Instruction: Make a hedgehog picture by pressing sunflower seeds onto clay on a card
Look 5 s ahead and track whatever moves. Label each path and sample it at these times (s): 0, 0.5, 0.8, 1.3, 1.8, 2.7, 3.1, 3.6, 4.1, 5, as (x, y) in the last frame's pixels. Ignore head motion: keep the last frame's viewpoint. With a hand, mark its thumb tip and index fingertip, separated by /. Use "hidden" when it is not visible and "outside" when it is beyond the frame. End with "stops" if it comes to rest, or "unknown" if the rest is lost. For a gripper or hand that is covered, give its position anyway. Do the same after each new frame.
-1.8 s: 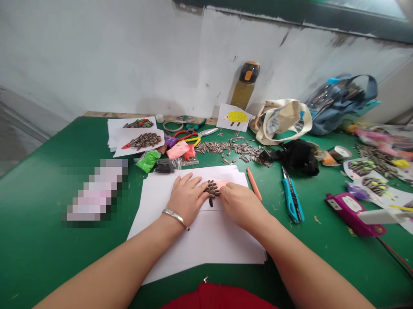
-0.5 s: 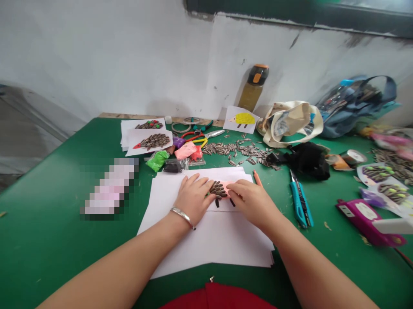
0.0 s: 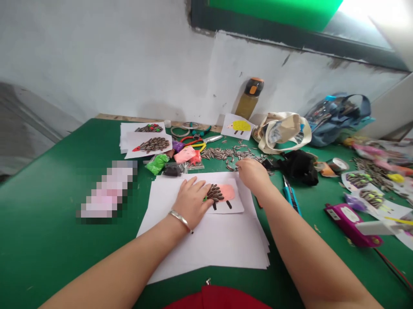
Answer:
sunflower seed: hidden (234, 168) (228, 198) (224, 199) (222, 205) (222, 199) stops
right hand: (242, 168)/(238, 172) (238, 171)/(232, 168) (233, 193)/(228, 198) (229, 197)/(224, 203) (229, 202)/(224, 207) (227, 198)/(223, 201) (227, 198)/(225, 202) (227, 198)/(225, 205) (226, 199)/(221, 203) (228, 199)/(228, 206)

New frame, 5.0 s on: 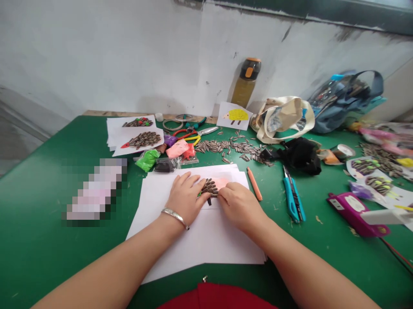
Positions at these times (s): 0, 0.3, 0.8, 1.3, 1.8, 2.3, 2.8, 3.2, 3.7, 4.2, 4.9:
sunflower seed: hidden hidden hidden hidden hidden (221, 173) (215, 178) stops
right hand: (222, 194)/(223, 201) (222, 194)/(223, 201) (223, 193)/(215, 197) (232, 172)/(225, 175) (227, 161)/(223, 163) (226, 170)/(220, 170) (221, 176)/(217, 180) (219, 176)/(217, 184) (218, 176)/(215, 182) (216, 177)/(214, 183) (222, 179)/(220, 188)

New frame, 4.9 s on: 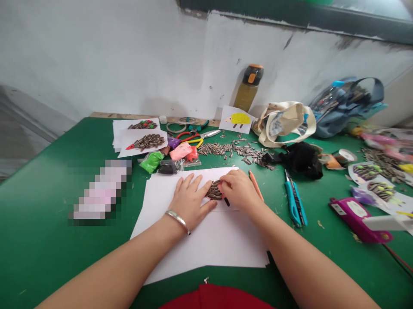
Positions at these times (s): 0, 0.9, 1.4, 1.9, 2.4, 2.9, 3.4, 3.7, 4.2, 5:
left hand: (214, 202)/(211, 182) (214, 202)/(209, 182) (213, 201)/(209, 181) (205, 191)/(207, 181) (206, 195)/(208, 185) (207, 195)/(208, 185) (205, 193)/(208, 184) (206, 193)/(208, 184) (207, 194)/(208, 184) (210, 197)/(208, 184)
right hand: (225, 182)/(222, 190) (220, 182)/(211, 184) (221, 181)/(213, 182) (225, 178)/(218, 179) (222, 182)/(217, 186) (223, 181)/(222, 190) (223, 180)/(219, 184) (226, 178)/(220, 181) (233, 156)/(230, 158) (236, 156)/(229, 155)

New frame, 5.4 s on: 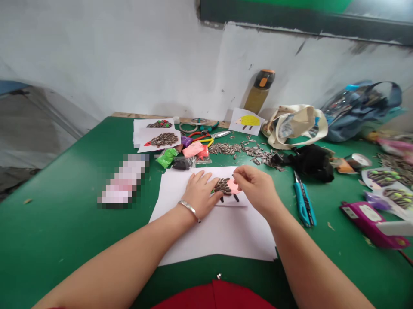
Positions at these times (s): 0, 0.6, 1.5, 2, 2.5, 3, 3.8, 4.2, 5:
right hand: (237, 175)/(233, 177) (237, 179)/(230, 181) (235, 180)/(231, 185) (233, 178)/(229, 183) (235, 179)/(230, 182) (234, 181)/(234, 190) (234, 182)/(234, 190) (235, 181)/(235, 190) (233, 182)/(230, 188)

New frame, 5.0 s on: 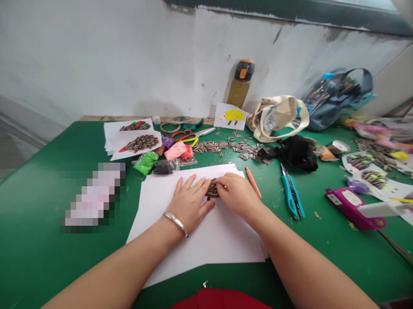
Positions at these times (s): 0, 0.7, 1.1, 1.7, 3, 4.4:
left hand: (211, 201)/(210, 182) (205, 194)/(207, 180) stops
right hand: (220, 184)/(218, 191) (216, 184)/(210, 190) (215, 184)/(210, 190) (216, 182)/(210, 186) (217, 181)/(213, 185) (224, 179)/(219, 184)

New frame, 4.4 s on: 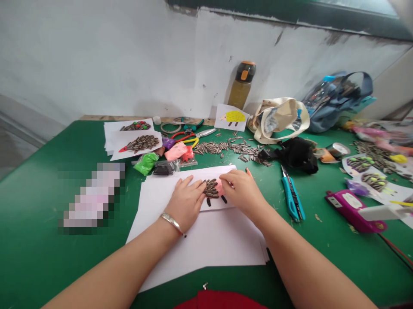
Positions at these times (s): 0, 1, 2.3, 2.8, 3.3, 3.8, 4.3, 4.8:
sunflower seed: hidden hidden (229, 182) (229, 182) (226, 185) (222, 182) (220, 184) (218, 183)
left hand: (202, 194)/(208, 186) (197, 188)/(204, 184) (198, 200)/(201, 198) (199, 201)/(203, 196) (200, 201)/(203, 196) (202, 201)/(205, 190) (205, 201)/(206, 186) (205, 201)/(209, 187)
right hand: (225, 180)/(220, 185) (222, 156)/(221, 160) (234, 179)/(232, 188) (234, 179)/(232, 188) (229, 182)/(228, 190) (229, 182)/(222, 186) (225, 181)/(219, 183) (223, 181)/(217, 183)

